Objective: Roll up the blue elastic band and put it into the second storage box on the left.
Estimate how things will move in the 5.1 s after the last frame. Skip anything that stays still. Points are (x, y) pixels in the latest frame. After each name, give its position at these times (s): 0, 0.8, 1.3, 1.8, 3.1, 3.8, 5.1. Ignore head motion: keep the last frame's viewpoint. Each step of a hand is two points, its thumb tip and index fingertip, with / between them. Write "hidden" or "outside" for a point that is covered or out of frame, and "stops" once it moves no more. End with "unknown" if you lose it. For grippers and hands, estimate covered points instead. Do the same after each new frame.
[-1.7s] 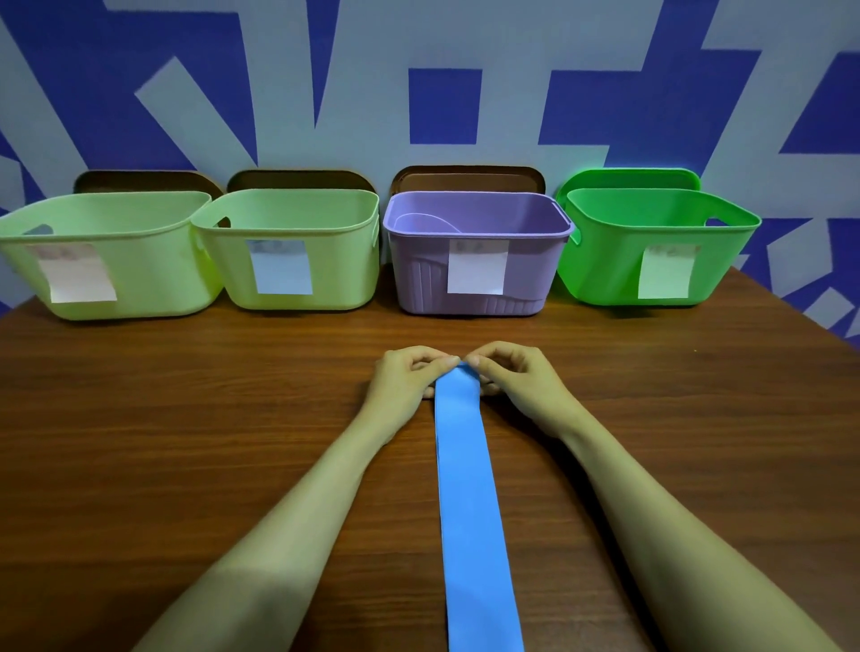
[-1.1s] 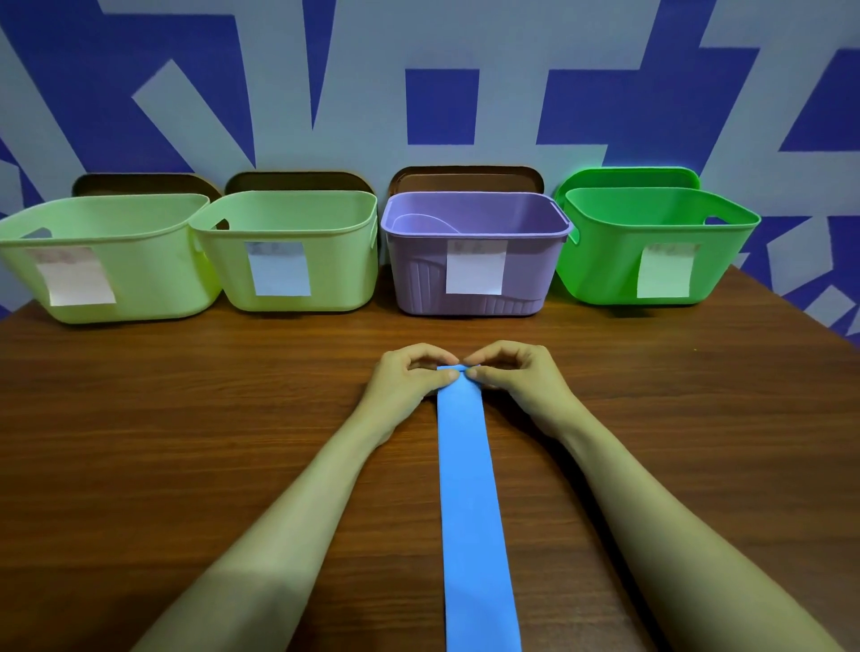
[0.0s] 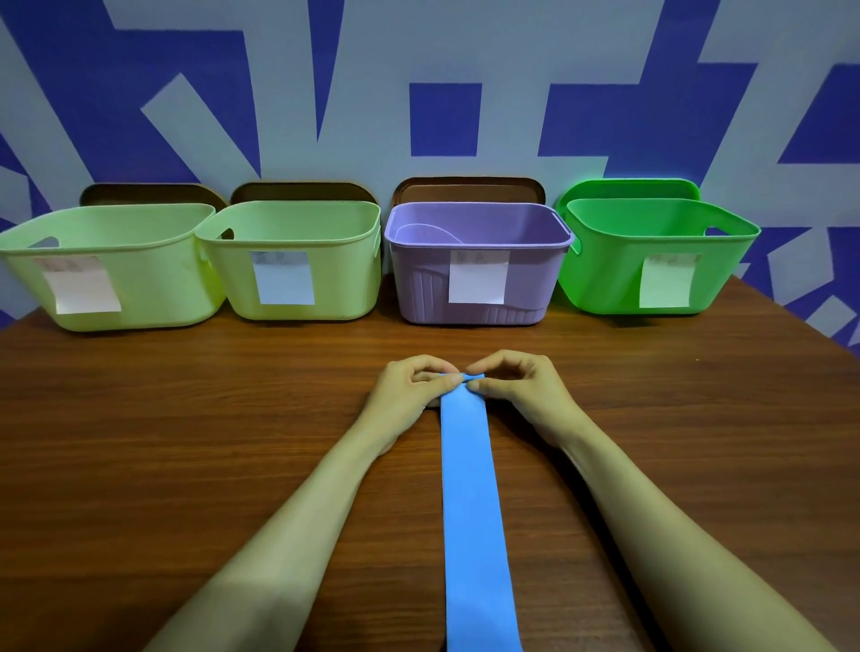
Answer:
blue elastic band: (473, 514) (471, 506) (469, 505) (464, 487) (465, 468) (464, 455) (467, 440)
left hand: (459, 376)/(460, 371) (464, 378)/(454, 369) (457, 374)/(451, 367) (458, 373)/(449, 361) (462, 377)/(450, 365) (456, 378)/(444, 357) (459, 378)/(451, 360)

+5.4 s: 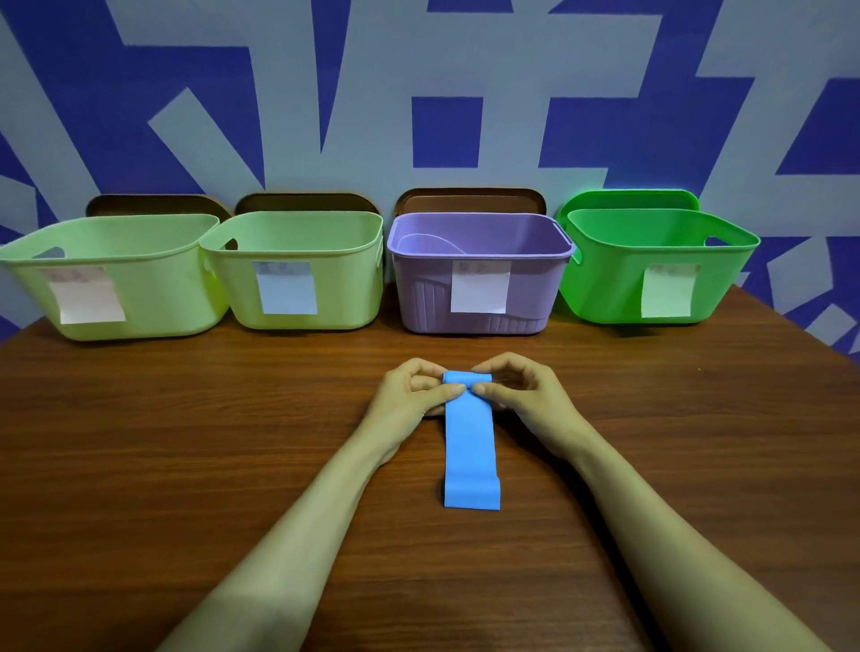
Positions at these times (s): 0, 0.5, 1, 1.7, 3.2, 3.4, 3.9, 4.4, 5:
blue elastic band: (470, 438) (469, 428) (470, 421) (469, 413) (465, 389) (465, 389) (466, 387) (464, 387) (467, 376)
left hand: (461, 382)/(450, 373) (461, 389)/(453, 370) (462, 373)/(457, 372) (462, 389)/(456, 371) (456, 363)/(456, 369) (456, 370)/(456, 372) (458, 381)/(454, 370) (455, 375)/(460, 375) (466, 388)/(462, 364)

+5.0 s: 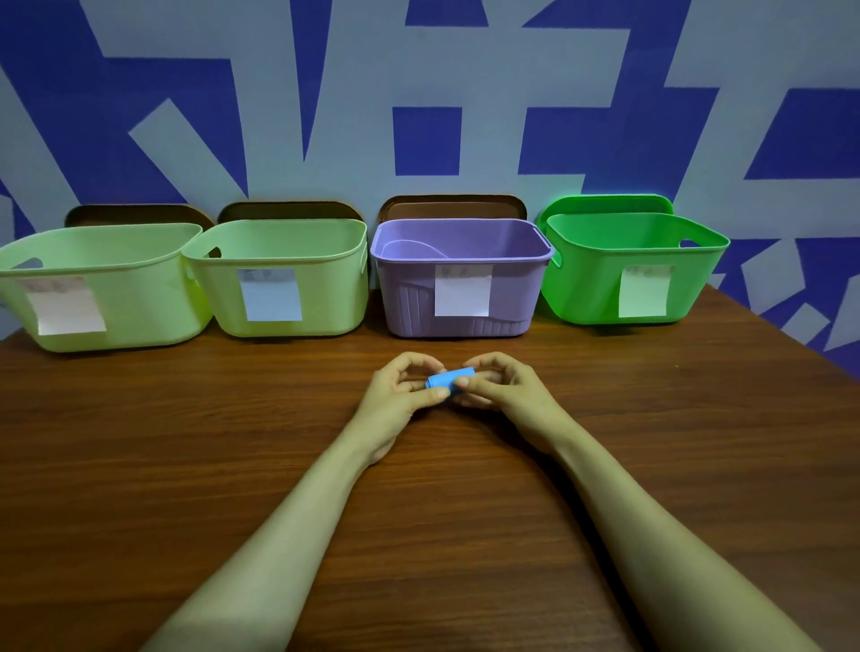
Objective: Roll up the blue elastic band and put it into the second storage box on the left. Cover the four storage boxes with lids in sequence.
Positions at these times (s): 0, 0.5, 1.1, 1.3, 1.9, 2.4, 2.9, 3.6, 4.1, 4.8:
blue elastic band: (450, 379) (456, 387) (362, 147) (323, 115) (295, 253) (292, 304) (288, 294) stops
tan plastic box lid: (138, 214) (138, 214) (138, 214) (138, 214) (138, 214) (138, 214) (138, 214) (138, 214) (139, 212) (158, 241)
left hand: (450, 392)/(446, 367) (451, 400)/(450, 380) (357, 167)/(348, 144) (321, 131)/(313, 121) (260, 245)/(272, 250) (263, 281)/(266, 292) (258, 273)/(266, 287) (128, 174)/(145, 176) (31, 167)/(43, 173) (57, 213)/(66, 216)
right hand: (458, 381)/(460, 369) (461, 397)/(468, 372) (362, 141)/(373, 133) (321, 109)/(327, 101) (288, 250)/(303, 241) (284, 294)/(298, 301) (300, 290)/(295, 284) (190, 166)/(189, 172) (167, 180)/(193, 189) (195, 203)/(189, 210)

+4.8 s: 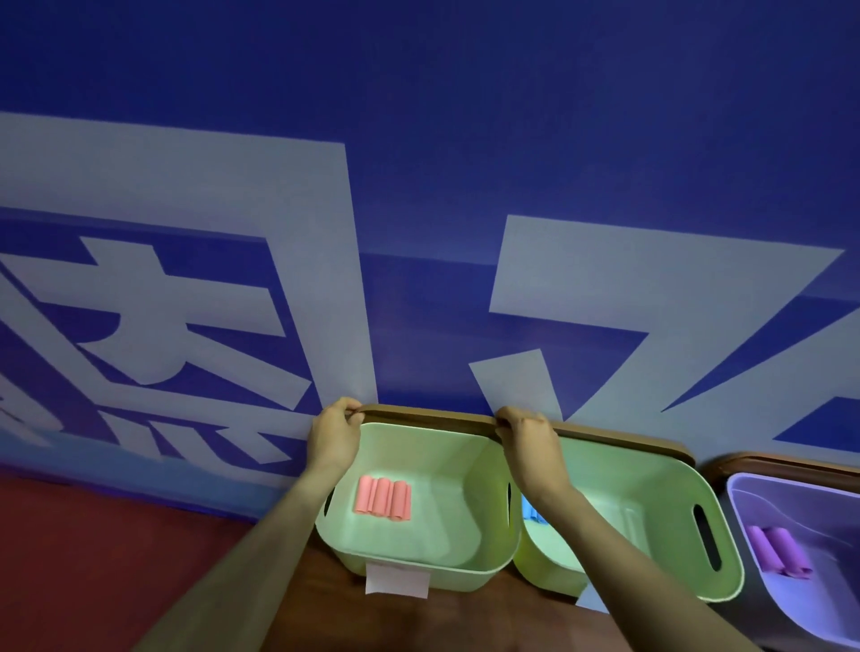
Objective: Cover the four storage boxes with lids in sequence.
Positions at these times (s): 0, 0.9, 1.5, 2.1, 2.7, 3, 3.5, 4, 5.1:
tan plastic box lid: (430, 418) (420, 475) (415, 482) (407, 479) (410, 477) (417, 487) (405, 489) (413, 482) (394, 493)
left hand: (358, 409)/(360, 404) (324, 500)/(327, 478) (315, 522)/(316, 487) (301, 510)/(300, 478) (302, 500)/(305, 475) (328, 511)/(315, 483) (318, 505)/(302, 478) (332, 504)/(314, 477) (306, 515)/(296, 490)
right hand: (506, 423)/(494, 424) (511, 543)/(492, 518) (488, 517)/(505, 492) (478, 471)/(495, 449) (484, 463)/(503, 433) (490, 491)/(509, 447) (472, 477)/(490, 440) (482, 460)/(501, 427) (464, 471)/(484, 443)

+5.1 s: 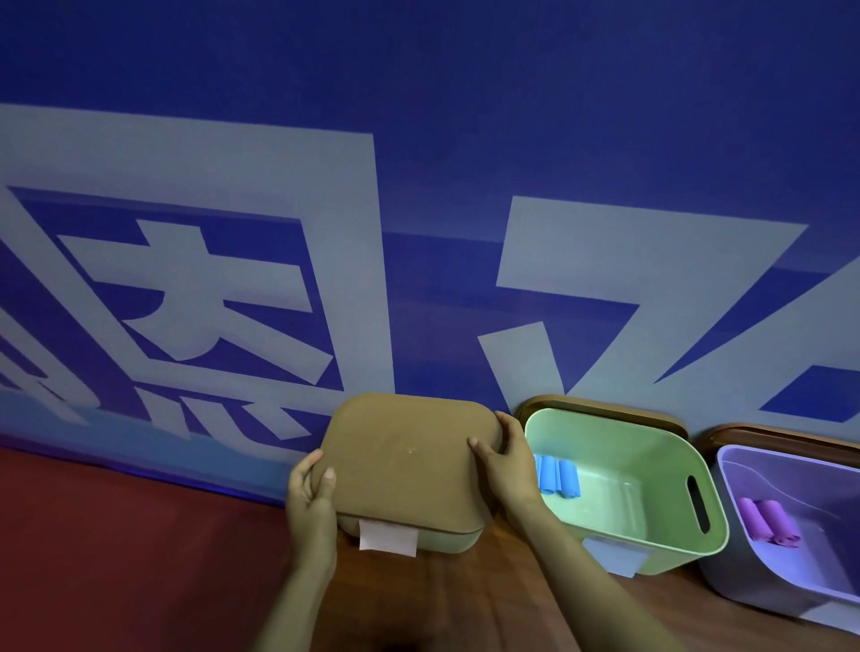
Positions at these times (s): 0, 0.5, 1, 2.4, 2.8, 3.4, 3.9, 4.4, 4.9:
tan plastic box lid: (605, 409) (605, 409) (605, 409) (605, 409) (605, 409) (605, 409) (605, 409) (615, 409) (637, 424)
left hand: (332, 471)/(322, 450) (349, 459)/(327, 432) (346, 458)/(328, 431) (354, 388)/(344, 412) (356, 393)/(350, 409) (424, 435)/(404, 407) (553, 420)/(520, 404) (558, 381)/(529, 403) (553, 390)/(543, 410)
right hand: (472, 437)/(491, 413) (479, 427)/(489, 416) (486, 416)/(476, 425) (465, 416)/(478, 410) (465, 416)/(480, 410) (516, 436)/(505, 420) (685, 444)/(693, 424) (669, 433)/(683, 432) (734, 436)/(728, 434)

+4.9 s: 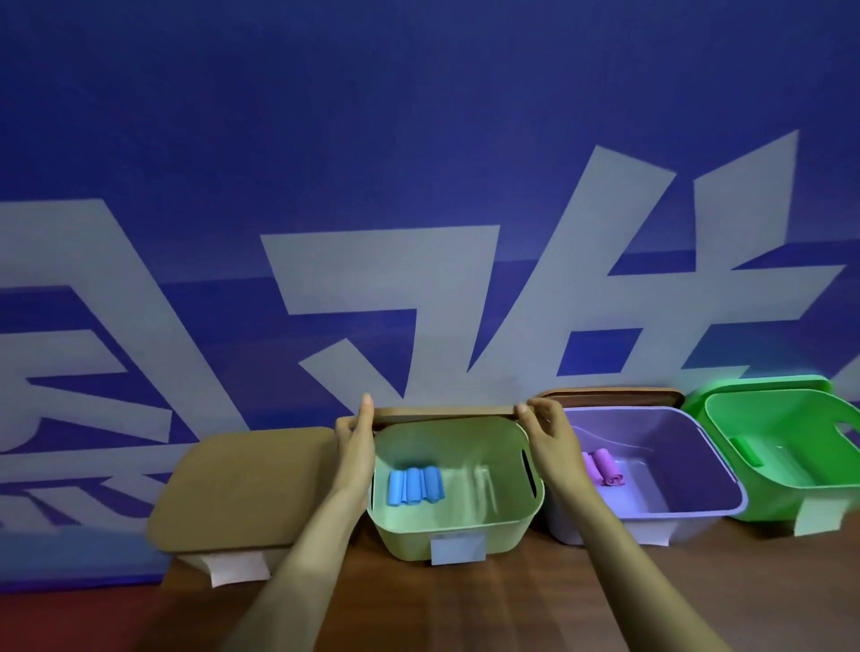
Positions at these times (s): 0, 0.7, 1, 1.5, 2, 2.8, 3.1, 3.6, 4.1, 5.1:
tan plastic box lid: (447, 413) (455, 474) (454, 479) (447, 487) (443, 479) (436, 469) (436, 470) (440, 470) (435, 467) (430, 460)
left hand: (368, 399)/(372, 419) (384, 514)/(362, 481) (389, 530)/(370, 487) (390, 521)/(359, 486) (420, 498)/(362, 446) (445, 481)/(364, 433) (447, 484)/(366, 428) (449, 486)/(382, 416) (443, 481)/(385, 417) (576, 411)/(539, 414)
right hand: (521, 405)/(524, 404) (520, 500)/(535, 477) (522, 511)/(535, 487) (518, 508)/(533, 487) (500, 458)/(521, 443) (494, 418)/(505, 440) (494, 415)/(512, 432) (474, 408)/(488, 425) (486, 416)/(489, 412) (679, 407)/(683, 396)

